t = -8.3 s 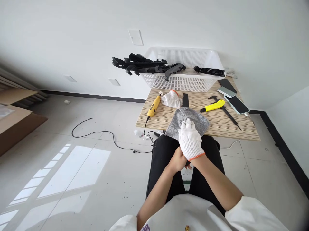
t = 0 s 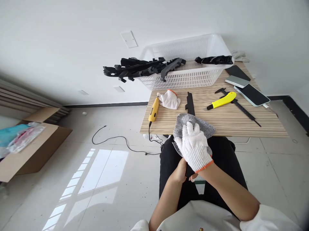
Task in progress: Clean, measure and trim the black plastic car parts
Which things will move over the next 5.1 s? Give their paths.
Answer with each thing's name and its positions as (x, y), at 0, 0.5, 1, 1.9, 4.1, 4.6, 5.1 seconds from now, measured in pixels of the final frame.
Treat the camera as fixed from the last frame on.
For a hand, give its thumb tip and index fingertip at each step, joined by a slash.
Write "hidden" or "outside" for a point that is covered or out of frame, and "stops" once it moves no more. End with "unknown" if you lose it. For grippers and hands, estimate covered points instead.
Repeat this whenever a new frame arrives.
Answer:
grey cleaning cloth: hidden hidden (192, 132) (190, 127) hidden hidden (198, 146)
long black plastic car part: (191, 132) (191, 130) (191, 130) (192, 133) (202, 118) (203, 120) (203, 122)
left hand: (191, 153)/(194, 172) (191, 153)/(194, 170) (192, 152)/(195, 169) (190, 152)/(199, 170) (209, 155)/(200, 147) unknown

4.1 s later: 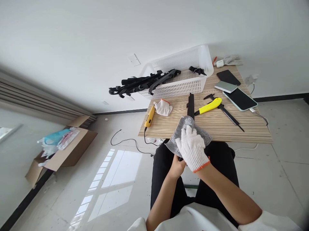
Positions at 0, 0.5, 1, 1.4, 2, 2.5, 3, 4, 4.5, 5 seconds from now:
grey cleaning cloth: hidden hidden (180, 149) (181, 137) (183, 126) (180, 128) (179, 127) (179, 131) (180, 129) (180, 127)
long black plastic car part: (189, 123) (189, 124) (189, 126) (186, 124) (185, 123) stops

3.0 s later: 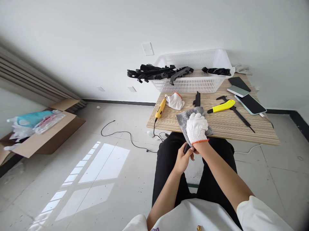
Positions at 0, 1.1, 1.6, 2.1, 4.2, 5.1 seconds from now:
grey cleaning cloth: (193, 122) (193, 125) (193, 123) (193, 122) (193, 104) (193, 102)
long black plastic car part: (194, 120) (193, 121) (194, 121) (194, 120) (193, 127) (193, 124)

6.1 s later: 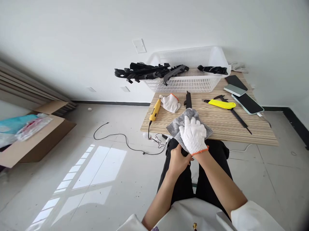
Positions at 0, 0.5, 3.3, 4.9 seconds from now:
grey cleaning cloth: (189, 126) (187, 121) (189, 135) hidden
left hand: (191, 153)/(189, 148) (192, 148)/(190, 146) (196, 157)/(192, 156) (193, 153)/(190, 149)
right hand: (182, 126)/(186, 116) (180, 123)/(187, 110) (187, 128)/(192, 117) unknown

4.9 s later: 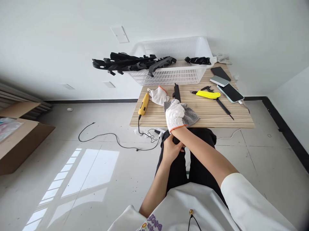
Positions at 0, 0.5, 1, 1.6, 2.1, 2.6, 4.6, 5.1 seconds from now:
grey cleaning cloth: hidden (181, 106) (178, 99) (176, 97) (178, 107) (174, 111) (193, 153) (193, 155)
long black plastic car part: (177, 112) (177, 113) (179, 117) (179, 115) (177, 114) (175, 113) (188, 129) (190, 128)
left hand: (183, 142)/(181, 139) (187, 138)/(182, 131) (188, 137)/(182, 130) (189, 137)/(184, 130) (187, 136)/(181, 129) (187, 136)/(182, 132) (188, 147)/(189, 142) (185, 144)/(192, 142)

